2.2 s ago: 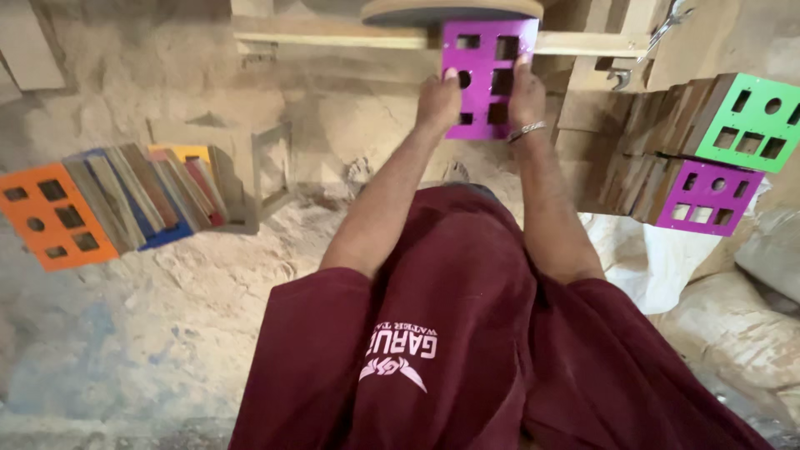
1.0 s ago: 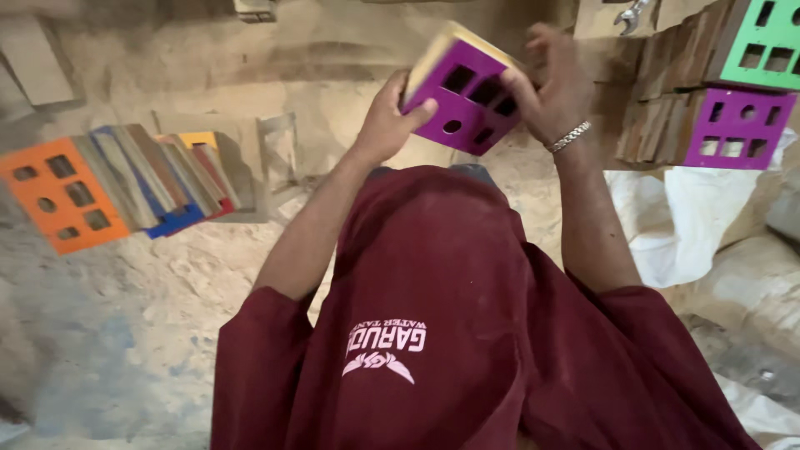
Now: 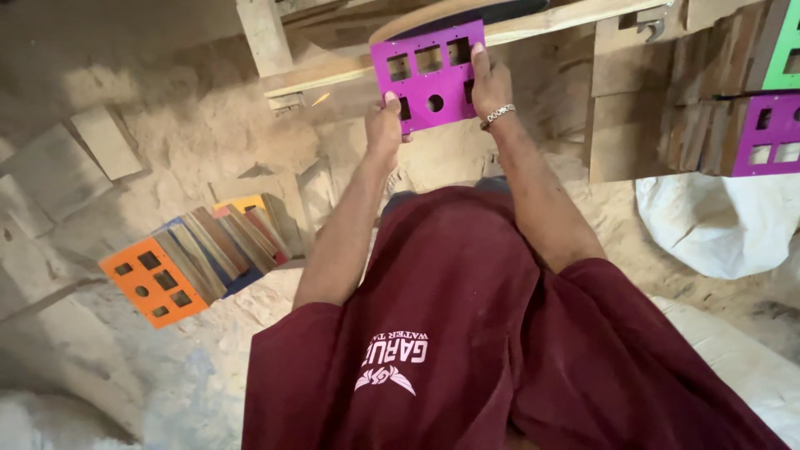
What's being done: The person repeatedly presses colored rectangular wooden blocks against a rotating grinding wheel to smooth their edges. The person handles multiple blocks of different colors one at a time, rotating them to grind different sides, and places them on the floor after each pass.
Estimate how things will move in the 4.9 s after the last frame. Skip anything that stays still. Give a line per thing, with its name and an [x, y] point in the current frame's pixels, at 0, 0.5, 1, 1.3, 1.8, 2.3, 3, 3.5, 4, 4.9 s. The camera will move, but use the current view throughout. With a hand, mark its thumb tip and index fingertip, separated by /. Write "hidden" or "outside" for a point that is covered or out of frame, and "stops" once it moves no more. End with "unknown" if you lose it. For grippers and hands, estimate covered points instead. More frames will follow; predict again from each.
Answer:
purple-faced wooden block: [431, 76] [492, 68] [581, 68] [551, 152] [495, 101] [456, 85] [539, 55] [629, 161] [623, 218] [416, 95]
left hand: [393, 97]/[404, 106] [452, 86]/[461, 97] [537, 70]/[543, 90] [518, 155]/[499, 115] [462, 94]/[459, 91] [424, 90]/[430, 96] [498, 57]/[497, 73] [543, 183]/[543, 148] [536, 204]/[560, 157] [375, 101]/[384, 107]
right hand: [477, 52]/[474, 75] [546, 39]/[538, 71] [651, 24]/[631, 60] [564, 129]/[587, 102] [531, 79]/[508, 87] [489, 61]/[483, 83] [580, 27]/[565, 55] [670, 202]/[659, 164] [637, 261]/[642, 206] [450, 72]/[442, 95]

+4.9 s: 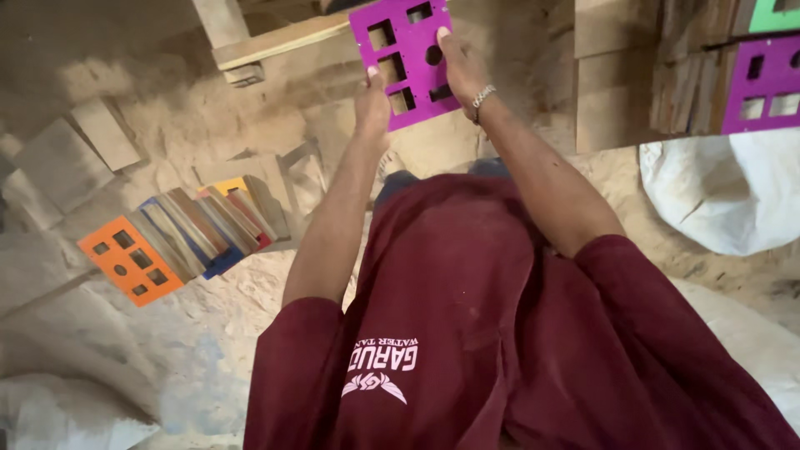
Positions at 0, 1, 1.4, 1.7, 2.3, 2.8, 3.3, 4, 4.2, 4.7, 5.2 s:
purple-faced wooden block: [410, 59] [524, 34] [577, 125] [571, 178] [569, 183] [577, 161] [713, 134] outside stops
orange-faced wooden block: [130, 261] [130, 261] [130, 261] [130, 261] [130, 261] [130, 261] [130, 261] [130, 261] [110, 269] [143, 203] [484, 83]
left hand: [373, 69]/[383, 76] [504, 33]/[507, 45] [575, 150]/[578, 101] [577, 147]/[592, 139] [587, 140]/[601, 129] [634, 144]/[649, 100] [482, 145]/[479, 137] [199, 218]/[161, 236] [188, 217]/[147, 226] [215, 181]/[214, 177] [433, 107]/[404, 103]
right hand: [445, 33]/[439, 58] outside/[574, 29] [656, 129]/[647, 113] [689, 145]/[697, 126] [705, 143]/[727, 130] [660, 193]/[674, 177] outside [572, 110]/[583, 100] [480, 145]/[484, 125] [427, 157]/[428, 128] [521, 104]/[529, 69]

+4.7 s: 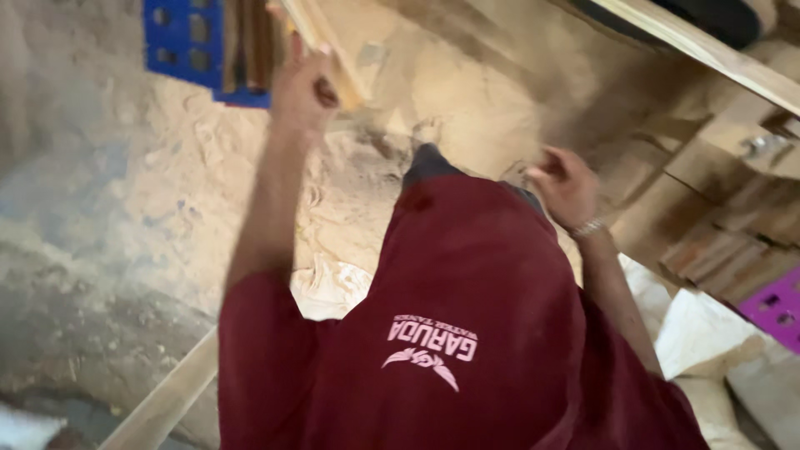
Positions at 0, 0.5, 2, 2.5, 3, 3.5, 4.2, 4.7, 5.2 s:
orange-faced wooden block: [315, 44] [643, 153] [752, 95] outside [761, 127] [705, 71] outside [717, 83] [693, 32]
left hand: [322, 52]/[321, 45] [569, 131]/[542, 107] [695, 64]/[654, 77] [743, 131]/[756, 89] [687, 116]/[698, 86] [648, 47]/[641, 66] [714, 123]/[691, 60] [643, 79]/[644, 69] [639, 14]/[627, 24]
right hand: [530, 170]/[548, 145] [646, 183]/[668, 157] outside/[769, 125] outside [790, 157]/[766, 135] [773, 67]/[725, 84] outside [789, 80]/[749, 75] [760, 25]/[706, 59]

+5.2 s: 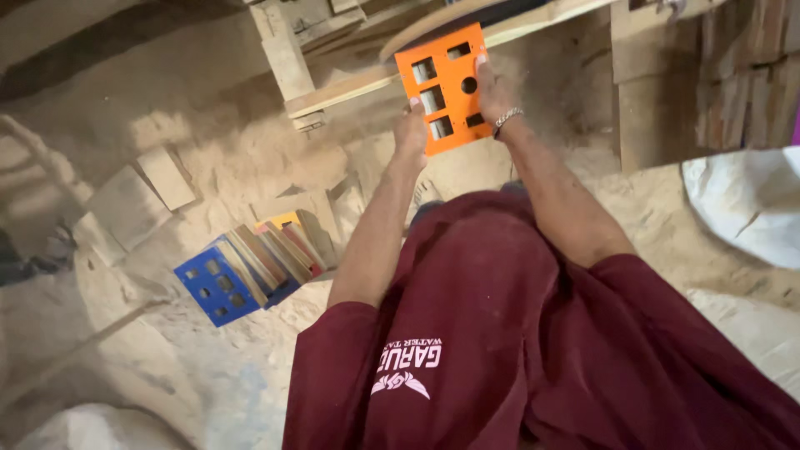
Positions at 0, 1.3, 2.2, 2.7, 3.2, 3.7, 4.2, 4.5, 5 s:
orange-faced wooden block: [448, 89] [500, 123] [488, 70] [545, 100] [465, 116] [440, 78] [491, 44] [555, 32] [561, 140]
left hand: [415, 99]/[422, 101] [461, 151]/[454, 128] [458, 82]/[466, 87] [504, 103]/[490, 86] [432, 141]/[437, 134] [402, 96]/[414, 103] [454, 71]/[466, 80] [514, 41]/[523, 57] [511, 178]/[484, 137]
right hand: [478, 58]/[486, 82] [547, 116]/[535, 101] [528, 39]/[527, 71] [576, 61]/[581, 71] [500, 87]/[491, 78] [479, 50]/[473, 72] [543, 16]/[533, 50] outside/[602, 24] [603, 151]/[615, 110]

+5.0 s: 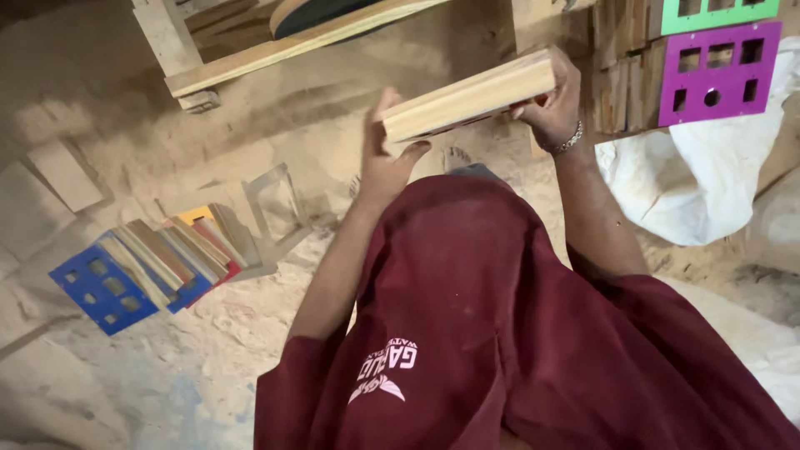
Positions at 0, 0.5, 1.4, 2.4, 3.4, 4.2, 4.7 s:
orange-faced wooden block: [470, 100] [445, 119] [359, 64] [446, 33] [613, 119] [449, 94] [387, 65]
left hand: [426, 142]/[396, 99] [407, 160]/[394, 136] [334, 70]/[340, 71] [417, 42]/[426, 55] [536, 127]/[542, 78] [415, 114]/[415, 106] [353, 72]/[363, 76]
right hand: [507, 109]/[518, 70] [463, 138]/[487, 88] [388, 40]/[393, 60] [483, 8]/[480, 48] [637, 157]/[647, 113] [491, 85]/[482, 95] [417, 37]/[415, 58]

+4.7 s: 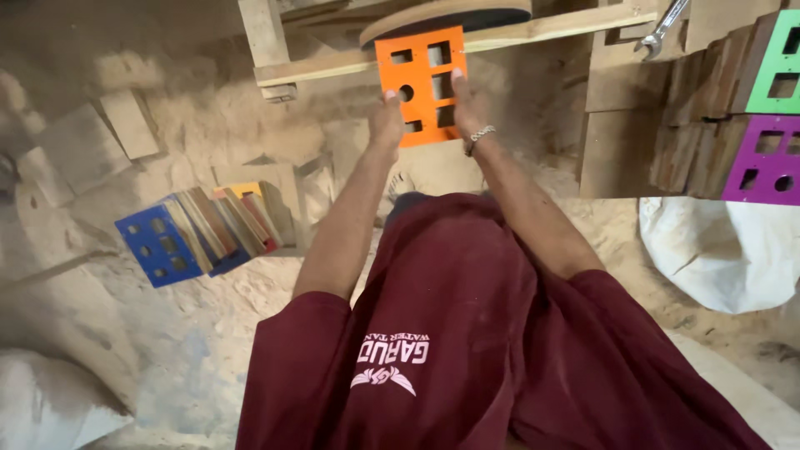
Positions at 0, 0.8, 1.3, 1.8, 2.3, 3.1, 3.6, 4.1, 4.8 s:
orange-faced wooden block: [424, 87] [521, 95] [616, 135] [713, 82] outside stops
blue-faced wooden block: [159, 245] [159, 245] [159, 245] [159, 245] [159, 245] [76, 245] [374, 132] [427, 39] [475, 2]
left hand: [391, 88]/[399, 92] [484, 97]/[487, 98] [594, 110]/[589, 73] [407, 169]/[401, 174] [259, 243]/[241, 235] [177, 211]/[178, 221] [379, 131]/[388, 126] [391, 54]/[407, 63] [429, 24]/[436, 36]
right hand: [456, 68]/[451, 84] [553, 86]/[550, 103] [641, 155]/[691, 136] [770, 77]/[746, 96] [659, 83]/[676, 81] [433, 169]/[442, 151] [434, 134]/[445, 106] [484, 19]/[470, 35] outside/[520, 14]

